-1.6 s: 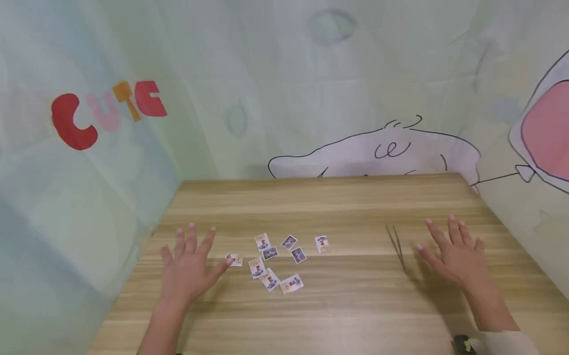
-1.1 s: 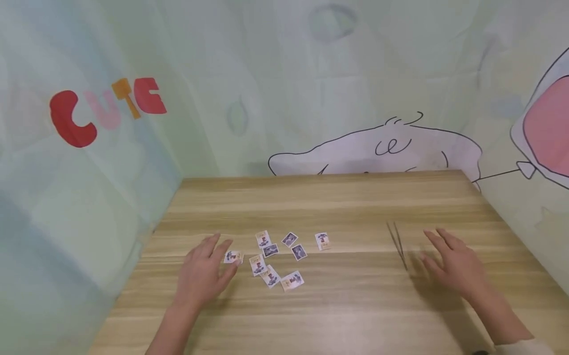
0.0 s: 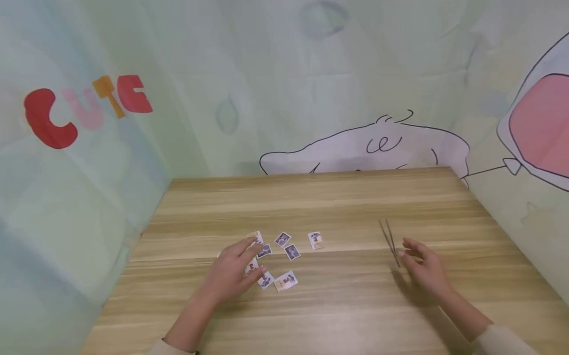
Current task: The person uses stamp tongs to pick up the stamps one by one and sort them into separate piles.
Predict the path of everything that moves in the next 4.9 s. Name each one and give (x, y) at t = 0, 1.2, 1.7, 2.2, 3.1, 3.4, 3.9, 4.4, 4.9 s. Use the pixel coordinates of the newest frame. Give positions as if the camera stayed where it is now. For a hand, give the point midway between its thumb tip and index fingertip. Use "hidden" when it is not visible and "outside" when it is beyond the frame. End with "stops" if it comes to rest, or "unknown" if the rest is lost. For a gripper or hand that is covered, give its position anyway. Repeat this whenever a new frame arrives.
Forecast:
metal stamp tongs: (390, 243) (390, 243) (391, 242) (390, 241) (389, 239) (388, 238) (386, 233) (385, 230) (379, 228)
left hand: (255, 257) (291, 253) (301, 253) (305, 256) stops
right hand: (389, 244) (381, 241) (379, 237) (379, 238) (377, 238) (377, 239) (379, 233) (377, 231) (372, 229)

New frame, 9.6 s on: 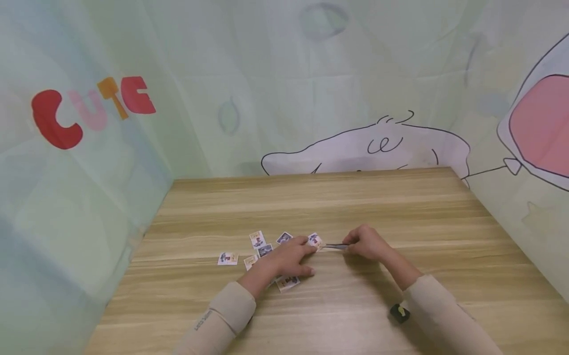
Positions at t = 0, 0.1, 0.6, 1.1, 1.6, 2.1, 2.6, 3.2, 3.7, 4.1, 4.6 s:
metal stamp tongs: (340, 246) (341, 245) (341, 243) (342, 242) (342, 242) (341, 234) (337, 224) (331, 214) (325, 211) stops
white and orange picture stamp: (316, 241) (316, 240) (316, 238) (316, 237) (316, 235) (318, 227) (315, 215) (309, 204) (303, 202) stops
left hand: (305, 257) (305, 257) (304, 257) (302, 258) (298, 260) (286, 260) (280, 259) (282, 261) stops
right hand: (333, 246) (333, 246) (335, 245) (337, 244) (337, 244) (337, 237) (333, 225) (325, 216) (318, 213) (315, 210) (319, 212)

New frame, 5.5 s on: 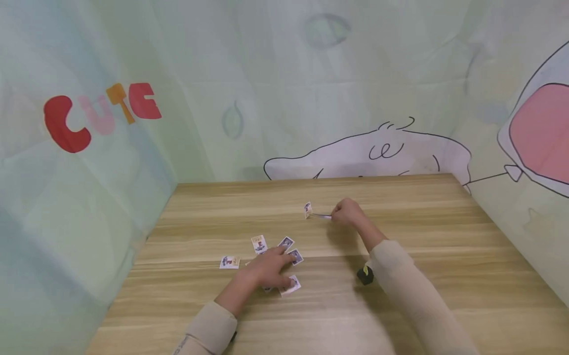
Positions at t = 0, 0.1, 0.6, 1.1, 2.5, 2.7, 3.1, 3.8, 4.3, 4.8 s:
metal stamp tongs: (327, 217) (330, 220) (330, 221) (330, 232) (326, 250) (320, 252) (319, 253) (318, 255) (321, 255) (323, 256)
right hand: (324, 218) (325, 220) (323, 221) (324, 231) (319, 249) (315, 252) (312, 253) (312, 255) (314, 255) (317, 256)

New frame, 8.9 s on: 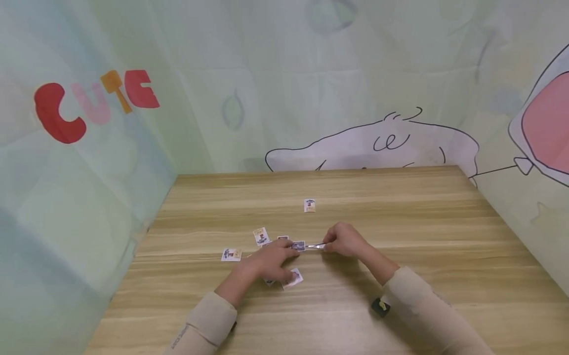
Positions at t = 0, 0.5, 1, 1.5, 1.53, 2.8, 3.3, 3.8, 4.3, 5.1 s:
metal stamp tongs: (320, 245) (320, 244) (324, 245) (330, 246) (331, 246) (363, 237) (373, 233) (380, 230) (387, 226) (390, 216)
dark blue stamp: (298, 246) (297, 244) (300, 243) (306, 242) (307, 242) (339, 229) (350, 224) (358, 220) (366, 215) (372, 204)
right hand: (313, 246) (314, 246) (317, 247) (324, 247) (324, 247) (356, 239) (365, 236) (372, 232) (379, 228) (383, 217)

